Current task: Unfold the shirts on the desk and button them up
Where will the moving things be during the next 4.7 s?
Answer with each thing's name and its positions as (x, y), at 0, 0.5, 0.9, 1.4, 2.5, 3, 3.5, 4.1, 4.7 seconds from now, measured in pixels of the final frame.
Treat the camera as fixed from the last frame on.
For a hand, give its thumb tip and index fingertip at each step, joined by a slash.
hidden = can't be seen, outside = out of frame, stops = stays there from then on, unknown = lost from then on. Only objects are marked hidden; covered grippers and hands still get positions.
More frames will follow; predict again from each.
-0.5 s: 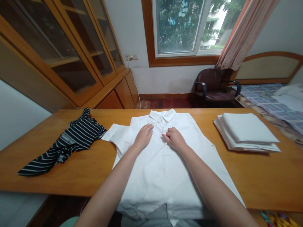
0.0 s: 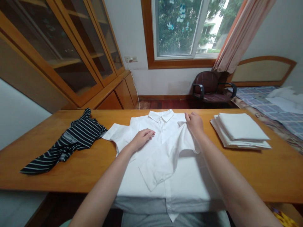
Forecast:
left hand: (153, 133)/(155, 135) (155, 152)/(158, 147) (159, 128)/(158, 125) (160, 125)/(159, 124) (164, 130)/(163, 132) stops
right hand: (186, 114)/(186, 122) (189, 118)/(190, 123) (163, 146)/(165, 142) (172, 134)/(168, 132) (168, 132)/(165, 132) stops

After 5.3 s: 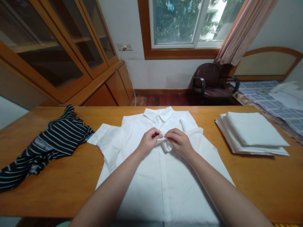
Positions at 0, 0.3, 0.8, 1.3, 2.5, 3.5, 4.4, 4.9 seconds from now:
left hand: (162, 135)/(161, 137) (163, 135)/(162, 136) (164, 135)/(162, 135) (164, 134)/(161, 134) (153, 129)/(153, 129) (158, 133)/(158, 135) (162, 135)/(162, 135) (160, 135)/(160, 136)

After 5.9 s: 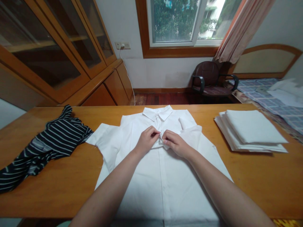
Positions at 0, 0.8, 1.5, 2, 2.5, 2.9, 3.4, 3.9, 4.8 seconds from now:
left hand: (158, 134)/(159, 135) (161, 137)/(162, 134) (159, 136)/(160, 136) (157, 136)/(160, 137) (163, 138)/(162, 139) (163, 136)/(161, 140) (161, 135)/(161, 138) (152, 126)/(150, 131) (145, 123)/(147, 124)
right hand: (163, 141)/(165, 144) (166, 139)/(167, 141) (163, 137)/(167, 142) (162, 138)/(167, 143) (164, 136)/(167, 141) (164, 136)/(167, 141) (164, 138)/(167, 142) (166, 138)/(168, 144) (220, 115)/(235, 111)

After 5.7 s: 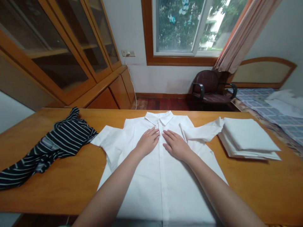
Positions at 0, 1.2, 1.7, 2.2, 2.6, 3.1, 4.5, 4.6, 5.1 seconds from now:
white button-up shirt: (160, 168) (156, 166) (156, 165) stops
left hand: (158, 138)/(162, 134) (156, 138)/(158, 137) (156, 148)/(156, 146) stops
right hand: (165, 144)/(162, 135) (163, 140)/(160, 133) (164, 141)/(162, 140) (158, 147)/(159, 146) stops

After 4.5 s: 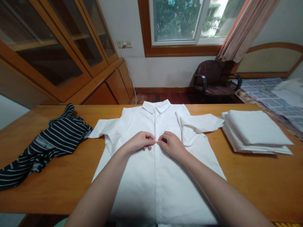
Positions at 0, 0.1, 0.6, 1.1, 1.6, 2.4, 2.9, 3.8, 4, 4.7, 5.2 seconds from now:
right hand: (159, 142)/(159, 143) (159, 142)/(159, 143) (160, 142)/(159, 144) (160, 143)/(159, 144) (160, 143)/(159, 144) (165, 138)/(156, 135) (166, 139)/(156, 137) (167, 137)/(161, 139) (166, 137)/(161, 139) (163, 140)/(161, 139) (163, 140)/(161, 138)

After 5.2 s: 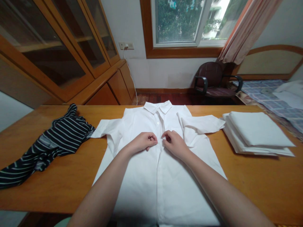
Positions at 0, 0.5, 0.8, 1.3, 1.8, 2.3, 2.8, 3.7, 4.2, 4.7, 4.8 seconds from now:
white button-up shirt: (159, 161) (159, 161) (159, 161) (159, 160) (159, 160) (159, 161) (159, 158) (159, 150) stops
left hand: (158, 143)/(157, 144) (157, 143)/(157, 143) (157, 143)/(156, 143) (157, 143)/(156, 143) (157, 143)/(157, 143) (152, 131)/(153, 132) (154, 131)/(156, 124) (156, 142)/(159, 134) (157, 157)/(160, 153) (158, 157)/(159, 155) (159, 157)/(158, 155)
right hand: (165, 140)/(162, 138) (165, 141)/(162, 138) (165, 141)/(162, 138) (165, 141)/(162, 138) (165, 140)/(162, 138) (169, 134)/(166, 133) (166, 135)/(163, 128) (167, 125)/(164, 121) (166, 139)/(164, 139) (164, 152)/(164, 154) (164, 153)/(163, 154)

